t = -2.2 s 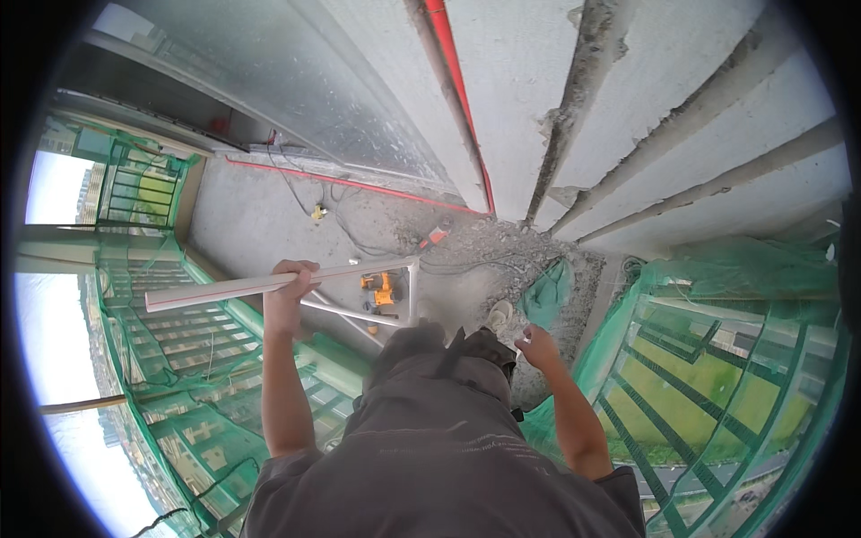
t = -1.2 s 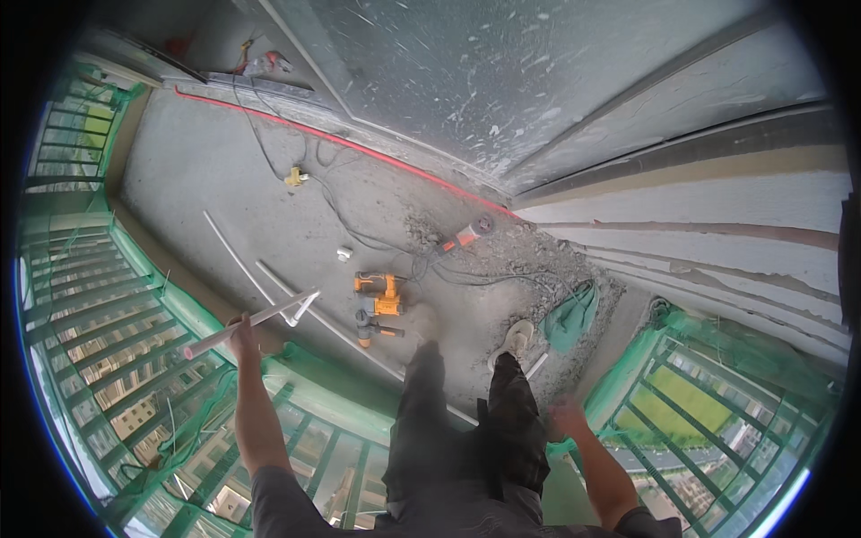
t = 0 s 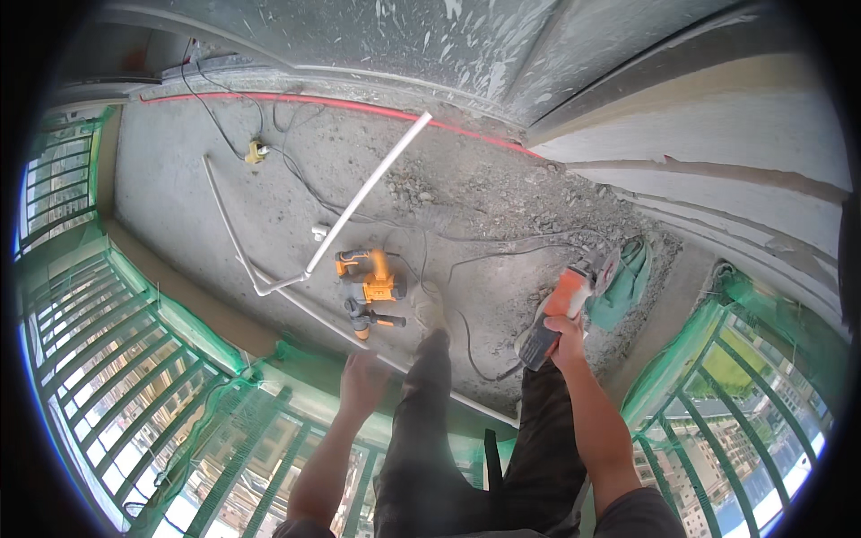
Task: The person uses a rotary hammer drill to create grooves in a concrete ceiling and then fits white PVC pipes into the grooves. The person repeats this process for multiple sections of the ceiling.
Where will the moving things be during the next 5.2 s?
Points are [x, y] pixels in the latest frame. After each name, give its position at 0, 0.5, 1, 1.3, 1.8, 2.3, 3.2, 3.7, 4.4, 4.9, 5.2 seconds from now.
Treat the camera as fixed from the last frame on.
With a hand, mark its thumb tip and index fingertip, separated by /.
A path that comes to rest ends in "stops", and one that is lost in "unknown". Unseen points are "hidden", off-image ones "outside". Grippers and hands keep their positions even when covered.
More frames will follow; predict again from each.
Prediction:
orange angle grinder: [560, 309] hidden hidden hidden [722, 512] [709, 488] [692, 467] [598, 332] [531, 233] [547, 243] [547, 243]
black power cord: [471, 352] outside hidden hidden hidden hidden hidden [465, 424] [471, 319] [457, 346] [538, 366]
left hand: [388, 369]/[376, 354] outside/[572, 502] unknown
right hand: [551, 320]/[557, 298] outside/[740, 497] unknown

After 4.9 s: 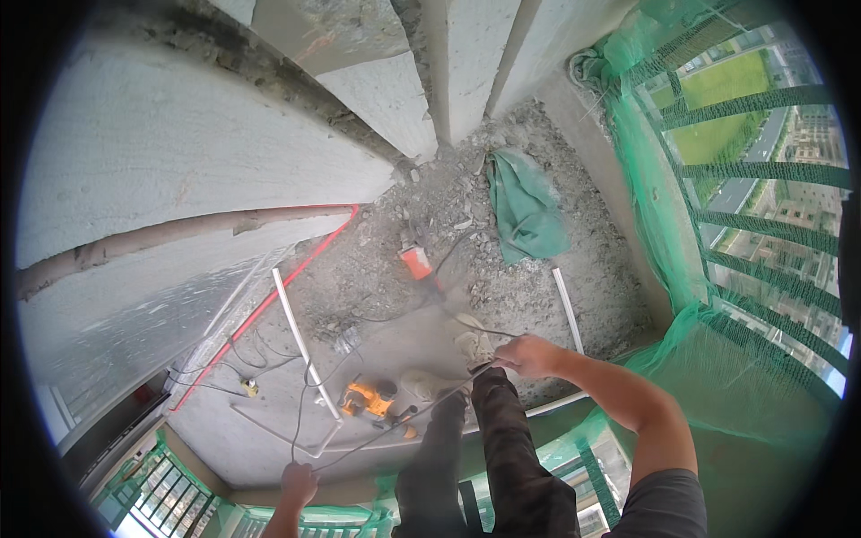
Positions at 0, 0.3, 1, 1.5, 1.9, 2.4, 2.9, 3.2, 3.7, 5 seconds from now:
yellow and grey rotary hammer drill: [373, 402] [373, 402] [373, 402] [373, 402] [375, 409] [336, 461] [363, 405] [400, 394] [457, 377] [487, 302]
black power cord: [424, 410] [506, 368] [447, 373] [467, 306] stops
left hand: [324, 472]/[314, 473] [379, 517]/[370, 514] [420, 461]/[398, 441] [397, 426]/[398, 433] [409, 416]/[413, 419] [372, 497]/[366, 494] [382, 492]/[362, 467] [372, 443]/[361, 418] [394, 362]/[406, 318] [395, 249]/[465, 218]
right hand: [496, 367]/[497, 363] [520, 367]/[516, 359] [503, 395]/[506, 394] [524, 312]/[534, 310] [465, 337]/[462, 305] [415, 416]/[419, 392] [446, 384]/[434, 347] [496, 391]/[488, 350] [492, 473]/[504, 453] [568, 445]/[591, 409]

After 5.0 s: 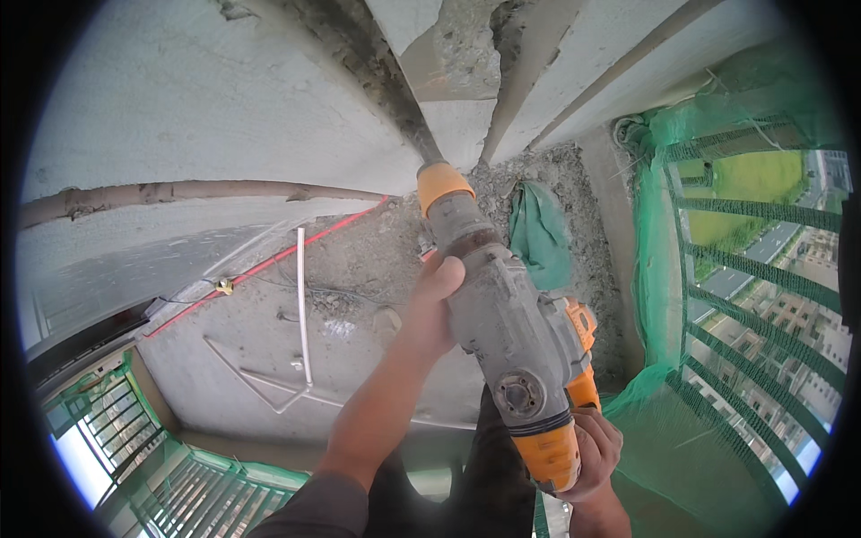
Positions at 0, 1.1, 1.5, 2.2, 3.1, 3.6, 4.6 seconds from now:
yellow and grey rotary hammer drill: [506, 323] [538, 264] [545, 234] [495, 299] [496, 353] [502, 335] [445, 339]
left hand: [445, 263]/[497, 249] [454, 207]/[516, 201] [438, 173]/[499, 163] [453, 222]/[489, 239] [466, 270]/[414, 293] [458, 232]/[402, 261] [428, 212]/[384, 238]
right hand: [531, 450]/[556, 424] [599, 400]/[624, 367] [637, 404]/[660, 346] [508, 471]/[531, 429] [540, 457]/[510, 434] [575, 436]/[537, 427] [509, 464]/[475, 440]

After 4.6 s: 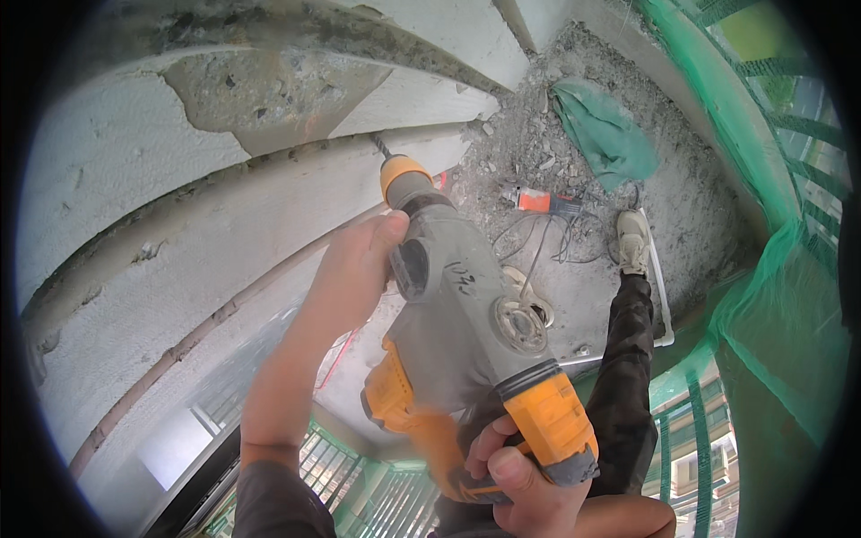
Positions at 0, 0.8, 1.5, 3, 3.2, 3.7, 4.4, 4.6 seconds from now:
yellow and grey rotary hammer drill: [464, 309] [429, 310] [421, 308] [483, 299] [464, 317] [423, 302] [440, 331] [436, 340]
left hand: [399, 203]/[405, 232] [378, 185]/[393, 239] [372, 185]/[390, 240] [439, 223]/[428, 248] [426, 238]/[409, 259] [395, 209]/[386, 232] [407, 257]/[393, 271] [401, 263]/[385, 275]
right hand: [498, 441]/[505, 407] [454, 451]/[470, 412] [425, 458]/[454, 422] [516, 433]/[536, 402] [489, 438]/[502, 415] [424, 420]/[438, 399] [443, 449]/[448, 441] [437, 442]/[439, 438]

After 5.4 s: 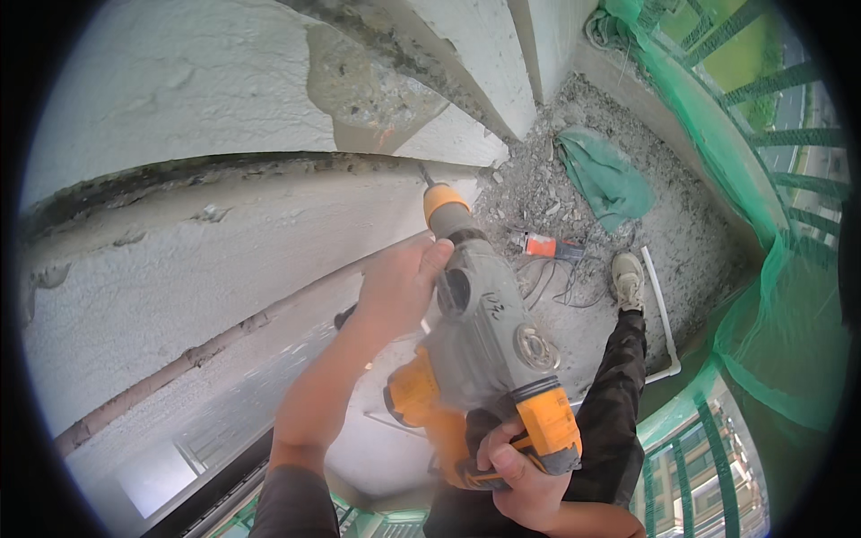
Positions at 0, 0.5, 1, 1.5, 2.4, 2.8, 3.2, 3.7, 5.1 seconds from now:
yellow and grey rotary hammer drill: [484, 336] [598, 366] [596, 311] [640, 354] [473, 406] [500, 400] [515, 389] [529, 362] [551, 261]
left hand: [448, 243]/[431, 264] [504, 321]/[523, 309] [445, 244]/[510, 232] [572, 313]/[581, 334] [464, 426]/[443, 418] [488, 422]/[476, 410] [506, 414]/[494, 400] [526, 408]/[503, 381] [498, 239]/[508, 210]
right hand: [495, 450]/[497, 443] [642, 493]/[651, 481] [684, 475]/[707, 440] [714, 388]/[711, 362] [477, 240]/[473, 201] [457, 193]/[445, 162] [468, 194]/[451, 167] [595, 322]/[591, 331] [634, 364]/[636, 318]

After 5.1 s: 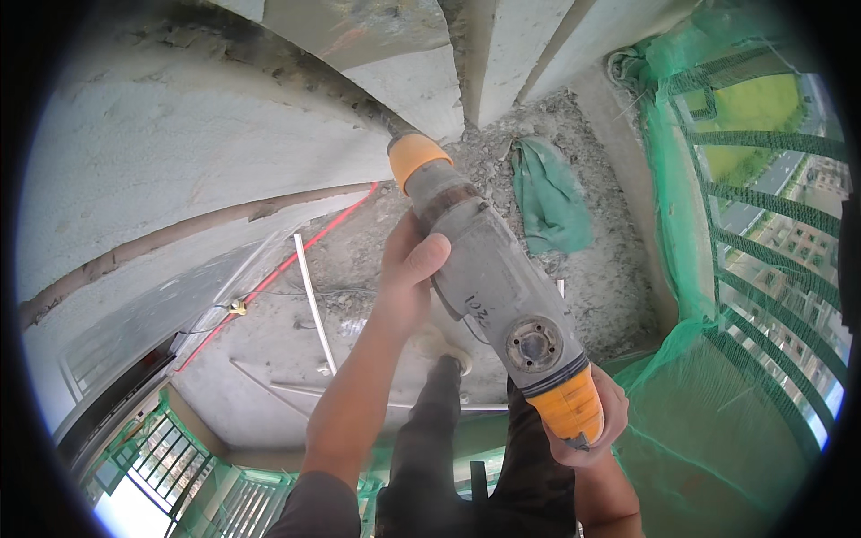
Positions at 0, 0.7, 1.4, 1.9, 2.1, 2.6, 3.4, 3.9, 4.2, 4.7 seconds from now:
yellow and grey rotary hammer drill: [491, 282] [542, 299] [492, 266] [518, 317] [509, 306] [492, 279] [488, 287] [526, 334] [488, 360] [370, 365]
left hand: [440, 237]/[455, 200] [484, 246]/[495, 216] [442, 206]/[472, 189] [480, 262]/[488, 240] [467, 252]/[476, 228] [454, 228]/[465, 210] [450, 236]/[460, 210] [483, 291]/[486, 280] [434, 335]/[443, 331] [360, 399]/[350, 394]
right hand: [548, 421]/[566, 375] [607, 435]/[625, 393] [557, 420]/[574, 381] [555, 437]/[576, 403] [550, 435]/[573, 394] [534, 409]/[561, 371] [530, 412]/[554, 373] [562, 427]/[578, 402] [541, 419]/[551, 397] [442, 340]/[445, 318]

